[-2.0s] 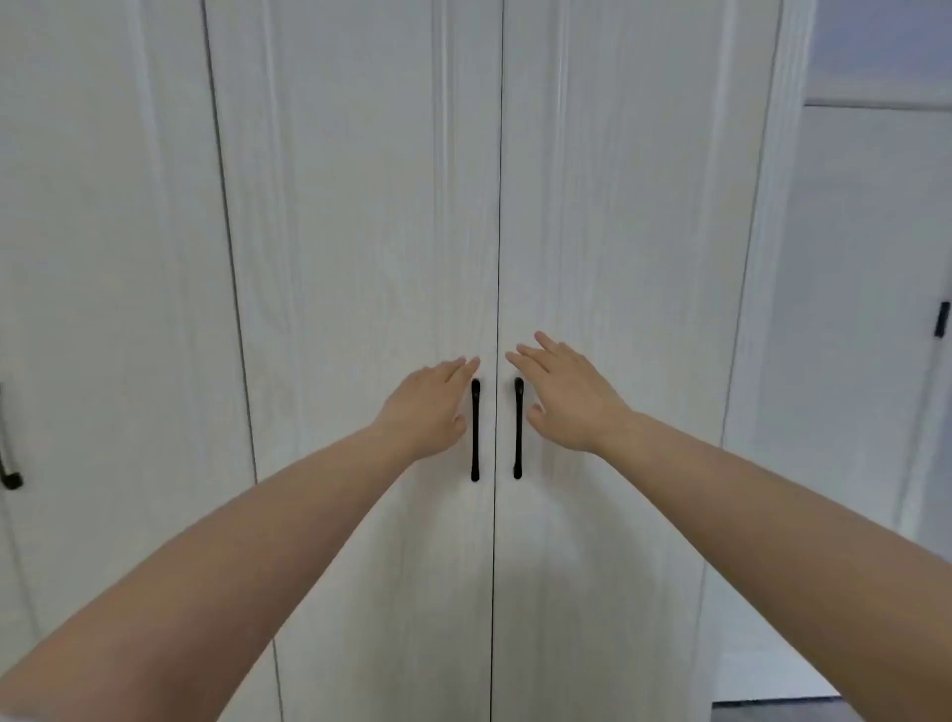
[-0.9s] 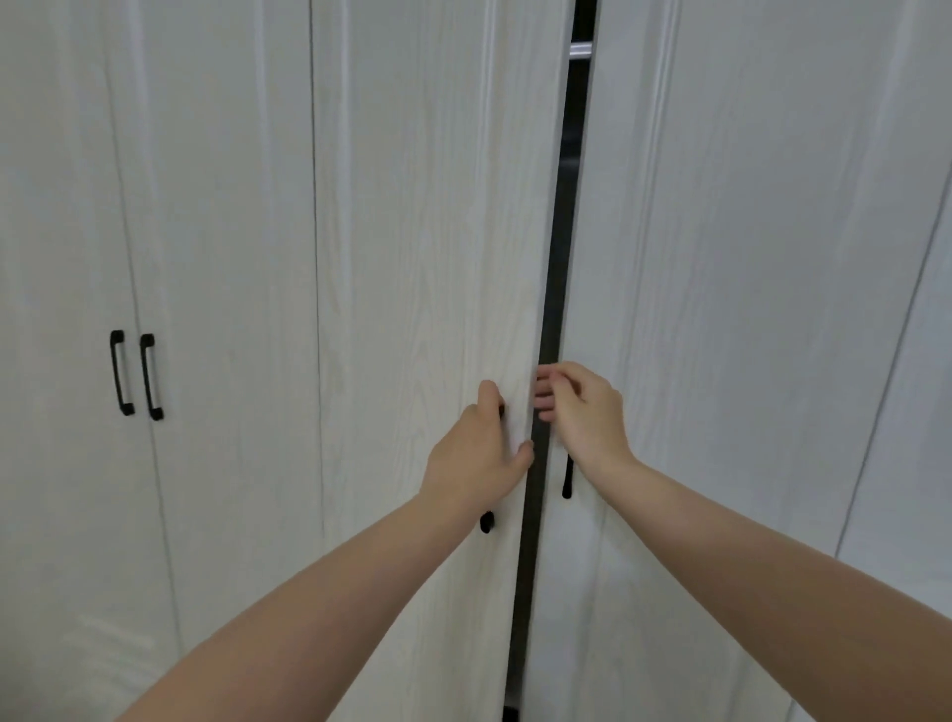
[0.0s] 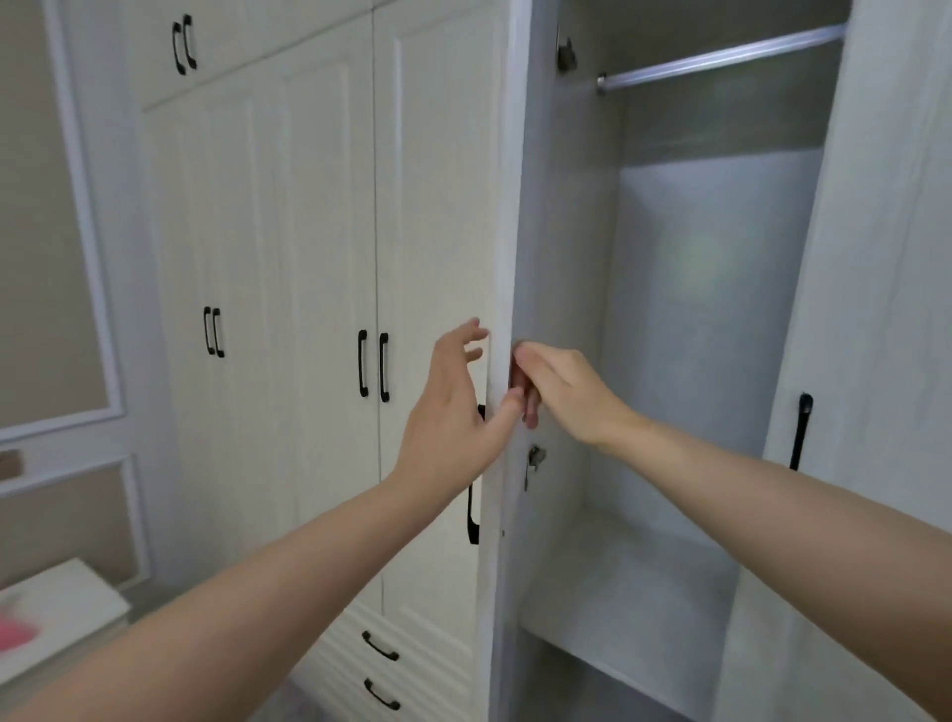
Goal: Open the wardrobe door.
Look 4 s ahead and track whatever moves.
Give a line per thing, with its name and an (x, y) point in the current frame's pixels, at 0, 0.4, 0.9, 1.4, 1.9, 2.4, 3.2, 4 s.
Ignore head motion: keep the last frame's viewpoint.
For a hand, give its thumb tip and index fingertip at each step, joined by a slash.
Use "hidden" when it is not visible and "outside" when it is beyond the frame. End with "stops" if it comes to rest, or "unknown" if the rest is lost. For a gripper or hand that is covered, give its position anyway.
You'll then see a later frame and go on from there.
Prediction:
white wardrobe door, left-hinged: (513, 350) (447, 348) (453, 352) (453, 352) (453, 352) (453, 352) hidden hidden
white wardrobe door, right-hinged: (878, 387) (878, 387) (878, 387) (878, 387) outside outside outside outside
left hand: (520, 388)/(481, 327) (419, 375)/(412, 357) (548, 407)/(550, 388) (727, 427)/(717, 403) (692, 461)/(696, 446) (759, 495)/(765, 481) outside outside
right hand: (525, 350)/(522, 391) (446, 410)/(414, 381) (628, 449)/(627, 408) (807, 470)/(836, 431) (780, 479)/(803, 447) (863, 532)/(913, 527) outside outside

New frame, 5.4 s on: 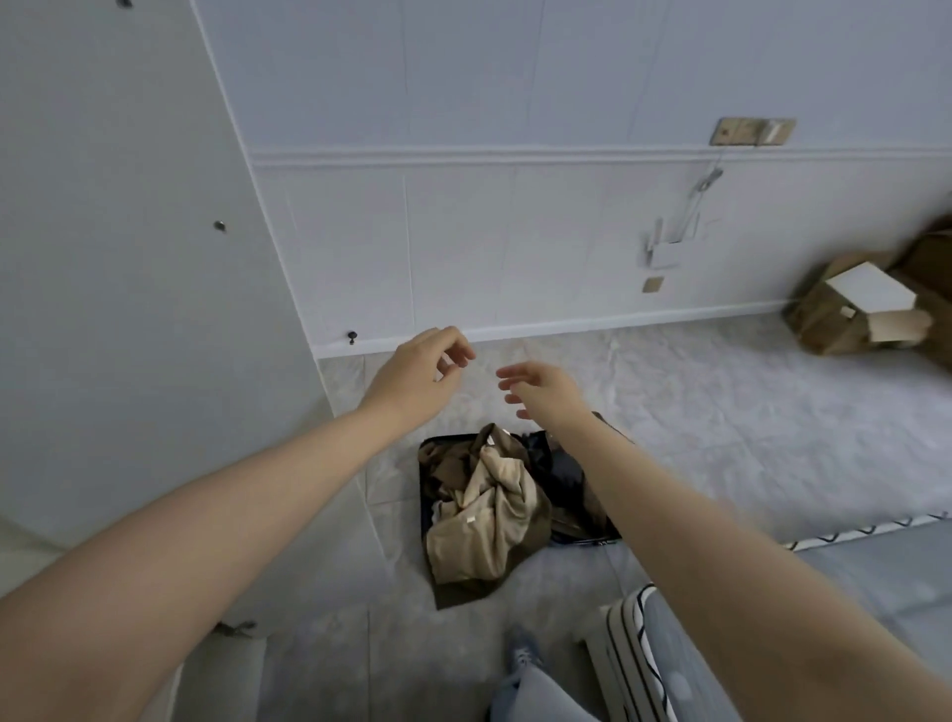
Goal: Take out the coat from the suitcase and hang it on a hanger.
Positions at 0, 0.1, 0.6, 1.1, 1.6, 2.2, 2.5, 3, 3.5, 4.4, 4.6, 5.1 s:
brown coat with tan lining: (482, 514) (482, 514) (482, 514) (482, 514) (482, 514) (480, 504) (477, 499) (486, 474) (495, 443) (558, 403) (617, 424) (782, 544)
left hand: (452, 369)/(472, 363) (467, 364)/(485, 356) (518, 327)/(524, 326) (514, 338)/(517, 335) (488, 412)/(491, 410) (484, 474)/(488, 478) (489, 457)/(487, 482) (516, 446)/(519, 445) (492, 405)/(496, 404) (528, 358)/(530, 362) (590, 335)/(589, 344) (796, 401)/(781, 411)
right hand: (521, 389)/(499, 377) (531, 387)/(512, 377) (576, 351)/(562, 349) (569, 363)/(572, 357) (532, 447)/(530, 448) (512, 472)/(513, 466) (491, 483)/(489, 483) (507, 429)/(519, 430) (516, 374)/(523, 386) (596, 276)/(596, 284) (730, 296)/(732, 299) outside

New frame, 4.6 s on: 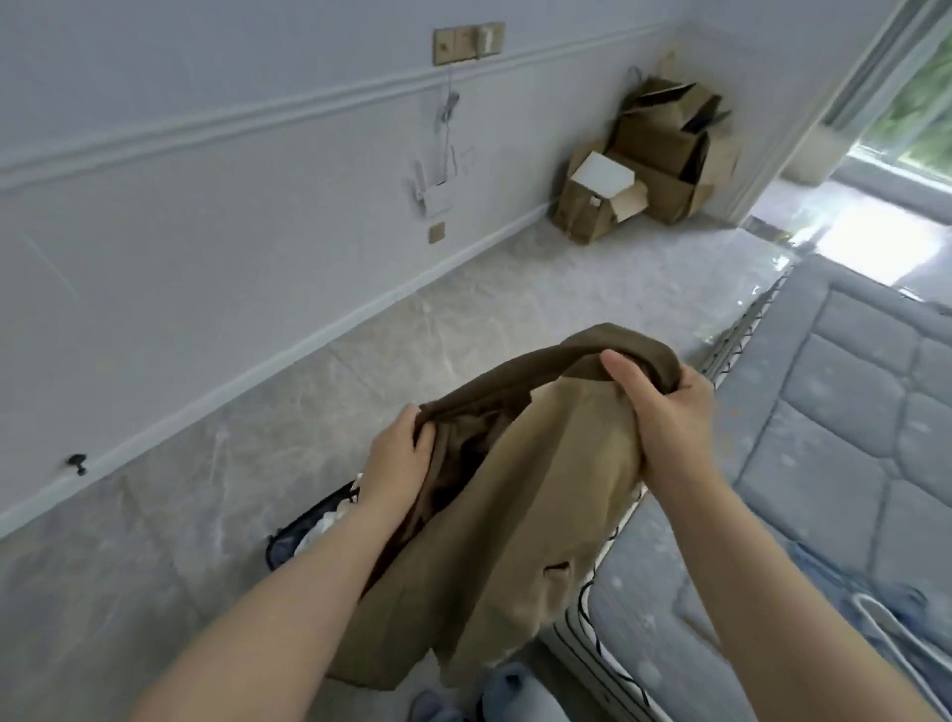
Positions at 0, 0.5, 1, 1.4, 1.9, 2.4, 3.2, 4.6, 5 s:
brown coat with tan lining: (506, 499) (711, 549) (941, 645) (898, 683) (782, 657) (791, 681) (813, 705) (817, 688) (805, 632)
white hanger with metal hook: (904, 643) (904, 643) (904, 643) (904, 643) (904, 643) (904, 643) outside outside outside
left hand: (430, 420)/(434, 432) (692, 423)/(685, 444) outside outside (879, 528)/(865, 527) outside/(944, 582) outside outside/(927, 598) (896, 503)/(887, 496)
right hand: (605, 353)/(608, 356) (943, 542)/(946, 559) outside outside outside outside outside outside outside

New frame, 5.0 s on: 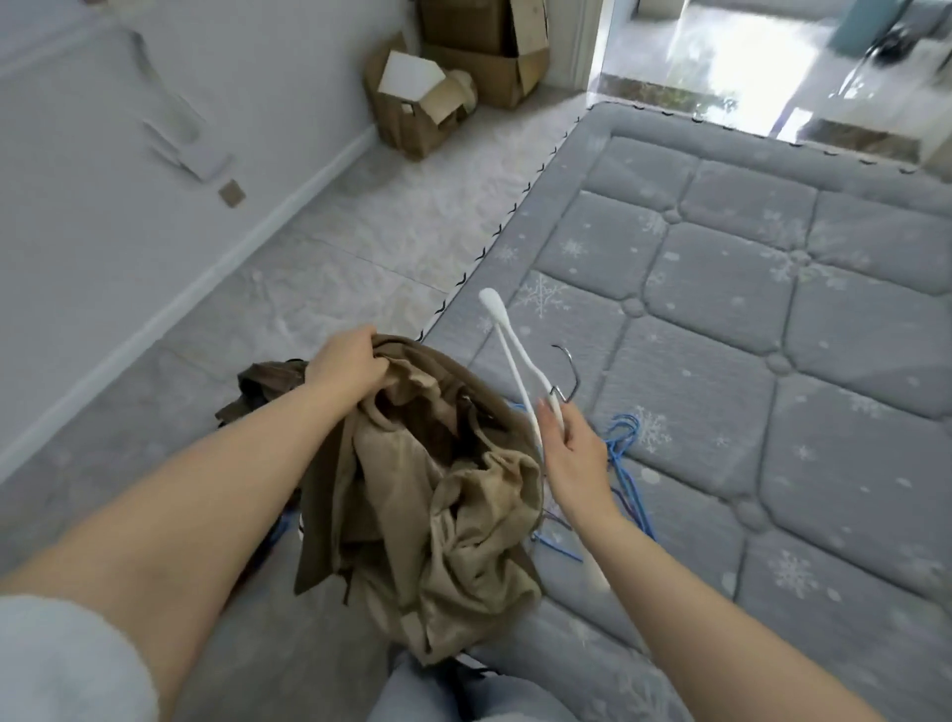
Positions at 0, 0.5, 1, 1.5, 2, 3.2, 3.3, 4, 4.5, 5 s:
brown coat with tan lining: (424, 491) (373, 484) (308, 493) (211, 443) (210, 431) (72, 514) (172, 474) (109, 472) (178, 436) (194, 398)
white hanger with metal hook: (540, 409) (436, 436) (348, 393) (290, 371) (296, 368) (212, 294) (196, 292) (111, 280) (165, 213) (191, 153)
left hand: (377, 358)/(379, 353) (275, 284)/(278, 275) (277, 279)/(276, 272) (239, 268)/(237, 246) (158, 259)/(176, 218) outside outside outside outside outside
right hand: (541, 404)/(543, 436) (449, 437)/(471, 484) (333, 370)/(346, 421) (261, 360)/(281, 413) (257, 366)/(303, 417) unknown

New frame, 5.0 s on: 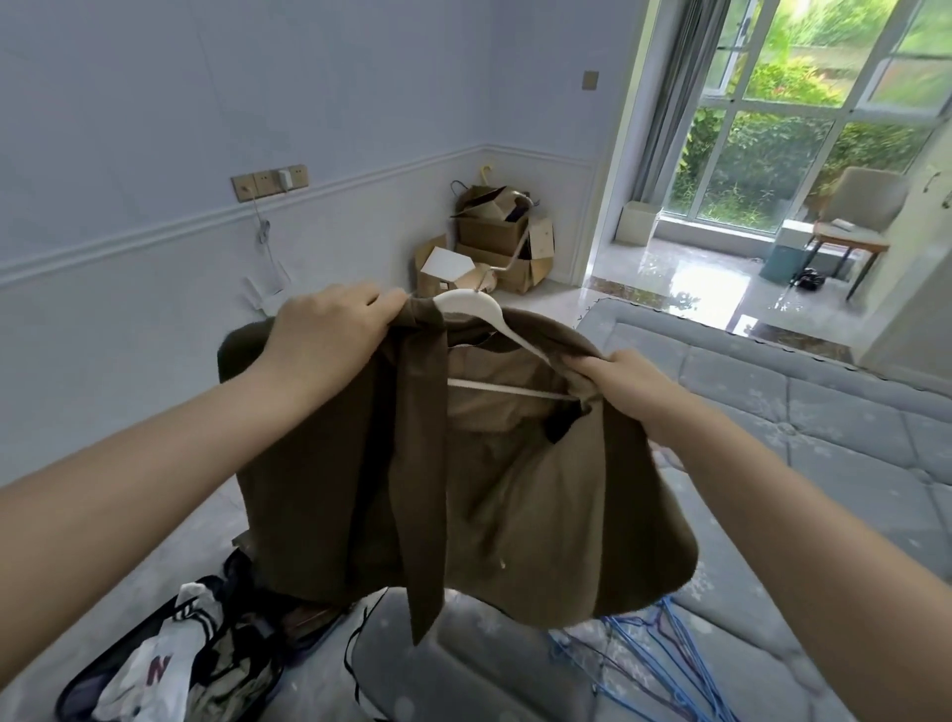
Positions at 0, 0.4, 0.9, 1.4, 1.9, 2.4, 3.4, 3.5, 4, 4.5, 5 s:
brown coat with tan lining: (454, 469) (485, 499) (476, 466) (501, 459) (468, 463) (405, 465) (306, 502) (279, 527) outside hidden hidden
white hanger with metal hook: (469, 320) (495, 316) (500, 308) (524, 273) (490, 279) (403, 287) (231, 297) (190, 325) outside hidden hidden
left hand: (378, 315)/(380, 306) (435, 348)/(432, 344) (418, 315)/(417, 311) (378, 305)/(393, 279) (385, 291)/(362, 303) (309, 316)/(297, 324) (84, 329)/(57, 384) (28, 372)/(2, 433) outside unknown
right hand: (561, 353)/(570, 390) (502, 362)/(518, 412) (566, 344)/(586, 345) (594, 325)/(613, 344) (594, 287)/(573, 311) (501, 328)/(519, 335) (367, 366)/(353, 365) (337, 396)/(326, 392) outside unknown

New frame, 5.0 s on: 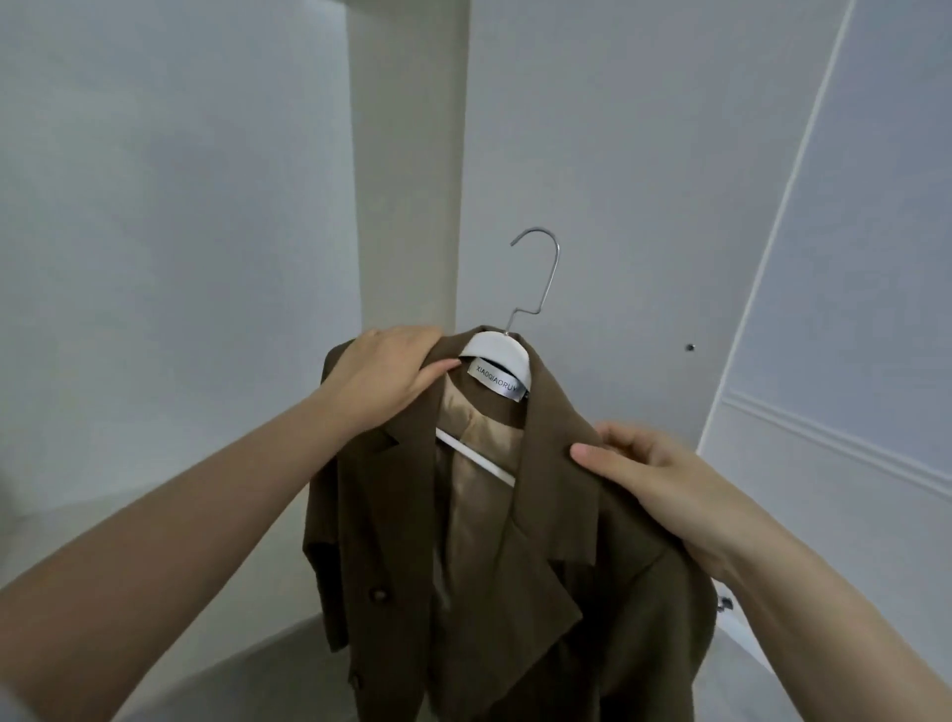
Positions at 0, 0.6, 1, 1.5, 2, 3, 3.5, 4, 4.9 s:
brown coat with tan lining: (498, 543) (345, 379) (275, 261) (315, 181) (359, 163) (372, 181) (332, 195) (323, 200) (417, 383)
white hanger with metal hook: (498, 356) (346, 236) (265, 86) outside outside outside outside hidden hidden
left hand: (456, 356)/(427, 361) (320, 247)/(301, 257) (282, 165)/(279, 127) (284, 84)/(267, 56) (291, 57)/(287, 36) (316, 97)/(325, 96) (324, 181)/(333, 172) (379, 327)/(388, 329) (604, 711)/outside
right hand: (576, 447)/(559, 457) (430, 324)/(414, 339) (337, 178)/(338, 196) outside/(333, 7) outside outside (369, 135)/(427, 140) (391, 346)/(407, 341) outside

